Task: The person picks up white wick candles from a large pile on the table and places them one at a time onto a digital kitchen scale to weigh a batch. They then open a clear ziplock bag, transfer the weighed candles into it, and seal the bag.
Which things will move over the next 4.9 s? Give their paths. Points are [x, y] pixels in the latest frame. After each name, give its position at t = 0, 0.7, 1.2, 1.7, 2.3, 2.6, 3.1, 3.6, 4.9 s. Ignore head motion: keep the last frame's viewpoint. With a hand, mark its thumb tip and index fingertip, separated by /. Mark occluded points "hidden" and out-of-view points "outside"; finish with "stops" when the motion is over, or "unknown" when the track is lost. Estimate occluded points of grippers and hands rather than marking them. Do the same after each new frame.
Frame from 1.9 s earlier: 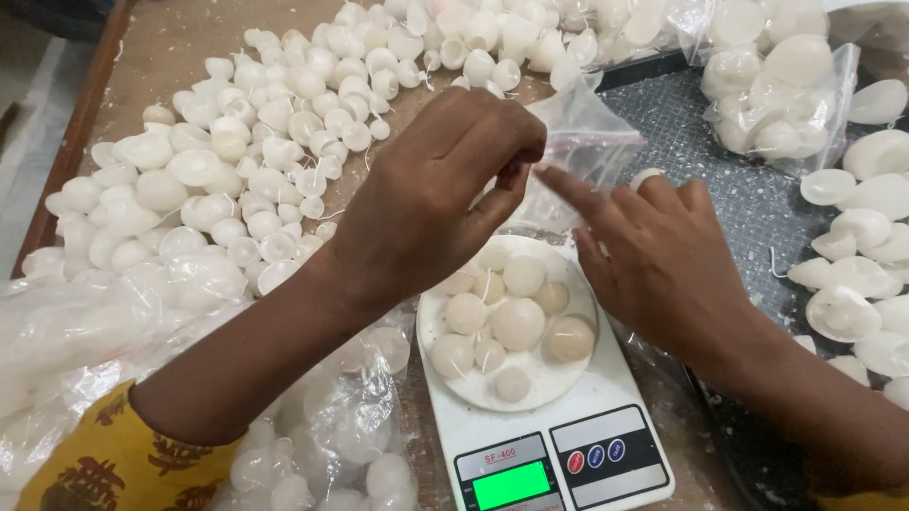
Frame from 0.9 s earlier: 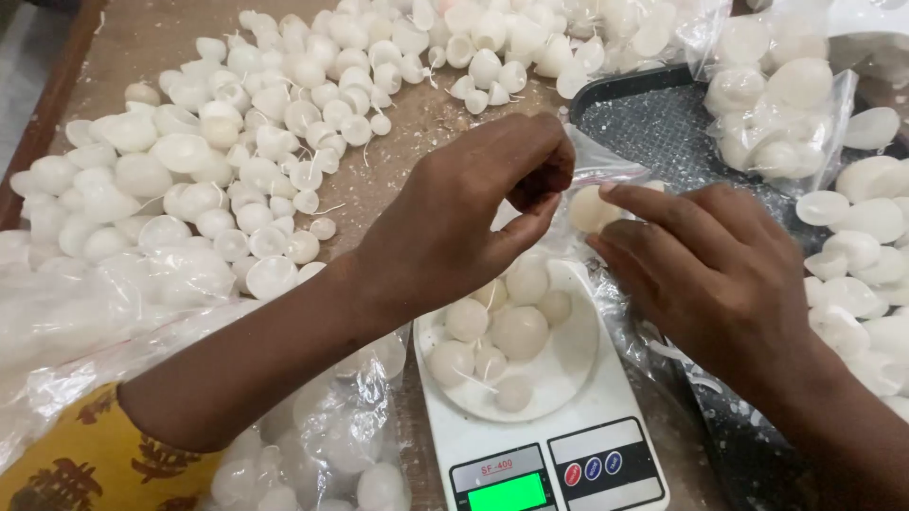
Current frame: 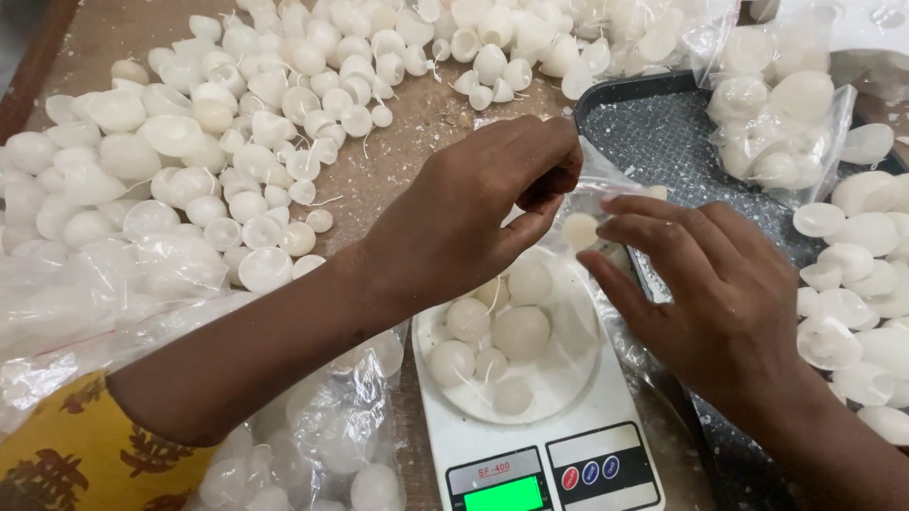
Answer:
clear ziplock bag: [589, 206] [584, 210] [586, 221] [588, 212] [580, 217] [588, 220] [582, 229] [578, 221] [580, 228]
large white wick candle: [521, 331] [578, 281] hidden hidden hidden hidden hidden hidden hidden
white wick candle: [530, 282] [530, 282] [530, 282] [541, 285] [580, 217] hidden hidden hidden hidden
small cream wick candle: [491, 292] [491, 292] [491, 292] [491, 292] [491, 292] [491, 292] [555, 273] hidden hidden
small white wick candle: [513, 395] [513, 395] [513, 395] [513, 395] [513, 395] [513, 395] [513, 395] [513, 395] [570, 277]
right hand: [591, 272]/[618, 241] [572, 326]/[596, 279] [549, 313]/[572, 283] [543, 311]/[563, 271] [585, 266]/[610, 235] [532, 319]/[530, 289] [551, 306]/[567, 282] [547, 299]/[518, 271] [566, 326]/[584, 299]

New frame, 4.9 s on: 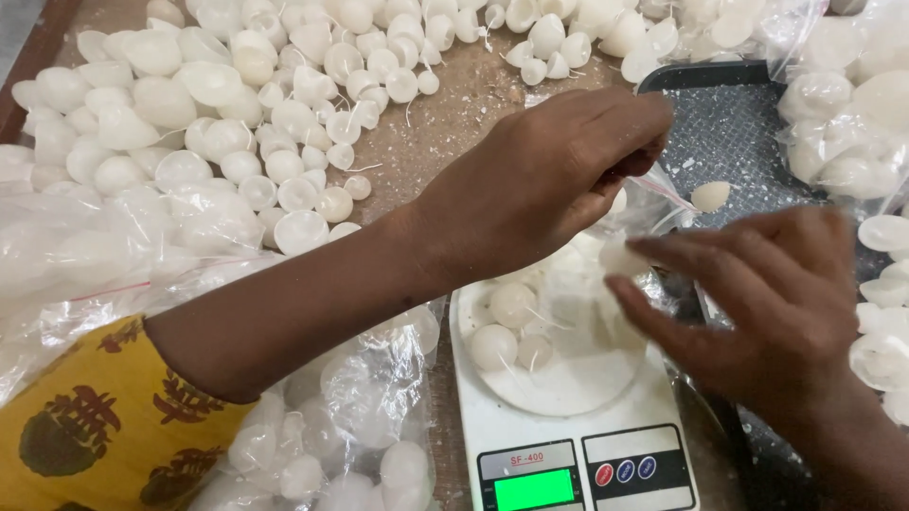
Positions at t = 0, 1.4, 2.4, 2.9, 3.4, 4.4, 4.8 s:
clear ziplock bag: [646, 206] [650, 215] [649, 217] [640, 215] [641, 228] [633, 199] [659, 170]
white wick candle: [513, 304] hidden hidden [605, 265] hidden hidden hidden
left hand: [635, 173]/[641, 148] [653, 187]/[646, 162] [638, 184]/[648, 161] [636, 181]/[641, 160] [636, 177]/[649, 156] [572, 231]/[586, 219] [578, 144]/[614, 114]
right hand: [612, 309]/[636, 282] [553, 344]/[529, 299] [542, 322]/[512, 272] [590, 296]/[609, 276] [509, 394]/[484, 345] [699, 243]/[707, 212] [758, 195]/[775, 180]

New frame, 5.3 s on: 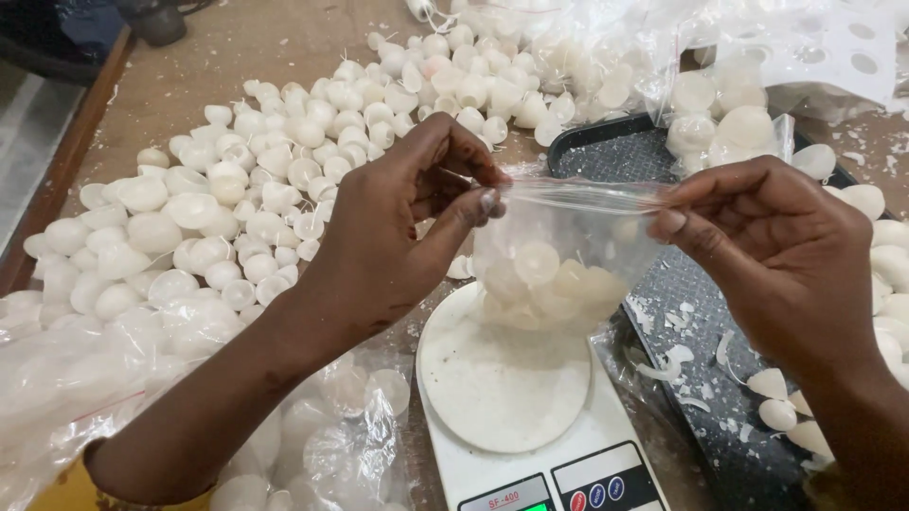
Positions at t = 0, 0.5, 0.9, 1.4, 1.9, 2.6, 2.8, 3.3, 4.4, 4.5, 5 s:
clear ziplock bag: [561, 255] [561, 272] [562, 280] [572, 290] [551, 284] [556, 302] [554, 287] [557, 287] [560, 314] stops
left hand: [490, 198]/[488, 177] [523, 237]/[525, 196] [545, 258]/[546, 232] [557, 263]/[558, 240] [541, 253]/[537, 237] [514, 300]/[516, 234] [511, 277]/[523, 261] [517, 243]/[536, 237] [560, 286]/[554, 270] [567, 291]/[564, 265] [572, 298]/[564, 278]
right hand: [676, 214]/[681, 205] [669, 229]/[691, 210] [655, 244]/[681, 204] [620, 269]/[618, 255] [646, 245]/[645, 249] [612, 276]/[623, 243] [605, 289]/[592, 267] [628, 255]/[600, 276] [612, 289]/[614, 272] [611, 293]/[614, 275] [609, 295]/[614, 281]

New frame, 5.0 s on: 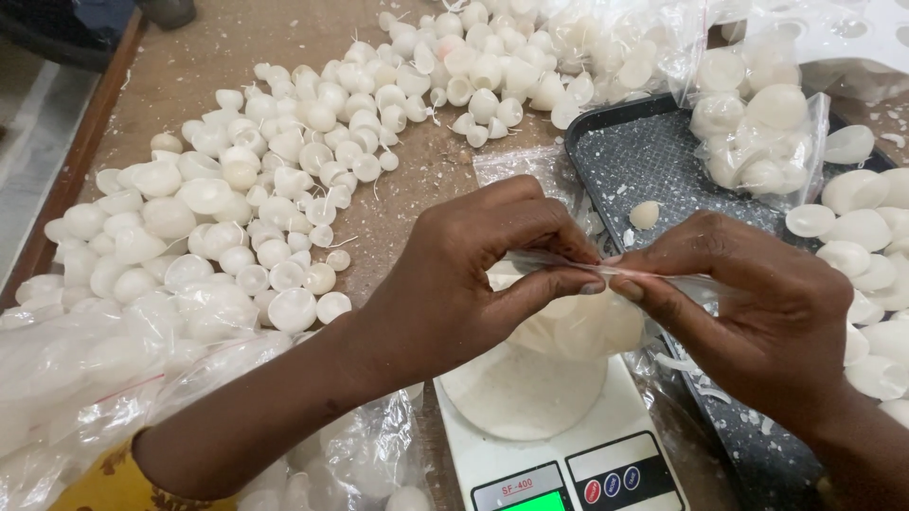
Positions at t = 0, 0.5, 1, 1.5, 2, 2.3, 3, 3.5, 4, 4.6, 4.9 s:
clear ziplock bag: [579, 309] [578, 310] [579, 305] [582, 298] [550, 287] [528, 288] [146, 406] [133, 456] stops
handful of white wick candles: hidden hidden hidden hidden hidden hidden hidden [261, 311] [261, 311] [235, 280] [240, 276]
left hand: [593, 287]/[585, 267] [589, 289]/[586, 269] [567, 274]/[548, 251] [551, 281]/[517, 244] [517, 261]/[481, 245] [478, 299]/[459, 263] outside [63, 444]/[50, 406] [388, 435]/[370, 356] [386, 401]/[387, 350] [389, 404]/[389, 354]
right hand: [631, 284]/[636, 270] [630, 291]/[641, 273] [650, 277]/[668, 266] [659, 272]/[689, 259] [638, 250]/[630, 261] [556, 313]/[570, 242] [167, 450]/[193, 414] [182, 492]/[148, 413] [384, 258]/[371, 239] [354, 289]/[316, 271] [366, 234]/[349, 212]

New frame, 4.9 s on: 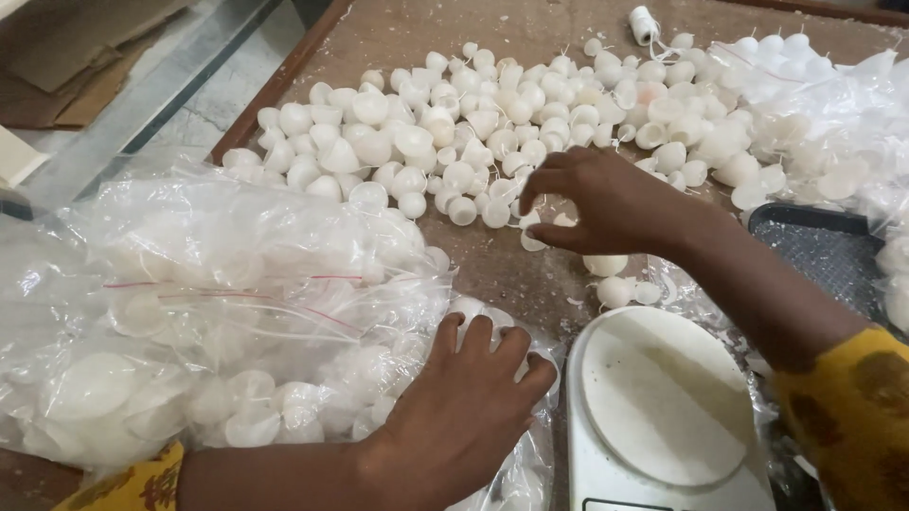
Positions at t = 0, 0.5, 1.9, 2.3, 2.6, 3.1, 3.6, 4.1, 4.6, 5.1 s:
large white wick candle: hidden hidden [561, 319] [561, 319] [561, 319] [561, 319] [578, 327] [691, 319] [713, 368] [722, 369]
handful of white wick candles: [611, 277] [611, 277] [611, 277] [611, 277] [559, 231] [611, 221] stops
left hand: [522, 418]/[534, 369] [515, 415]/[538, 368] [537, 425]/[534, 361] [540, 428]/[538, 358] [541, 424]/[536, 357] [532, 406]/[552, 356] [571, 335]/[594, 309] [710, 336]/[721, 301] [721, 409]/[761, 348] [625, 284]/[661, 257]
right hand: [533, 243]/[523, 215] [435, 245]/[406, 215] [545, 195]/[531, 160] [497, 161]/[502, 103] [534, 201]/[524, 175] [689, 342]/[681, 312] [746, 388]/[747, 366] [745, 387]/[744, 362] [707, 421]/[725, 329] [729, 421]/[750, 373]

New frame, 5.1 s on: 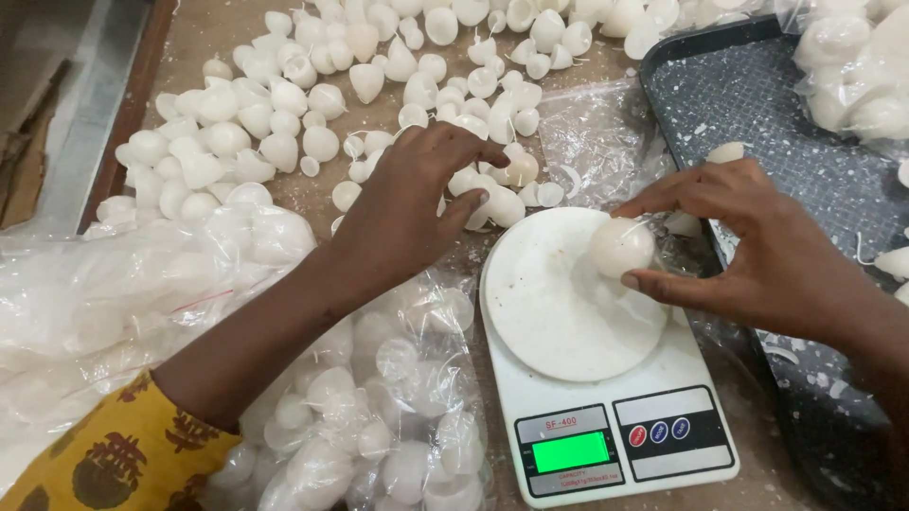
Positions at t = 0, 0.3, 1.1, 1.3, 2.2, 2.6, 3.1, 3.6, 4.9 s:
large white wick candle: [622, 247] [610, 261] [598, 267] stops
small white wick candle: hidden hidden [519, 216] [532, 251] [535, 263] stops
small white wick candle: hidden hidden hidden hidden hidden hidden [469, 208] [518, 285] [521, 338]
left hand: [481, 202]/[502, 162] [483, 229]/[512, 189] [532, 237]/[539, 197] [540, 276]/[548, 230] [471, 222]/[494, 188] [461, 231]/[489, 188] [467, 229]/[484, 185] [517, 310]/[534, 267] [475, 247]/[487, 209]
right hand: [637, 296]/[649, 241] [626, 305]/[620, 236] [627, 258]/[627, 244] [626, 251]/[623, 240] [622, 251]/[629, 237] [620, 256]/[628, 241] [623, 258]/[632, 242] [622, 258]/[628, 240] [615, 292]/[621, 269]

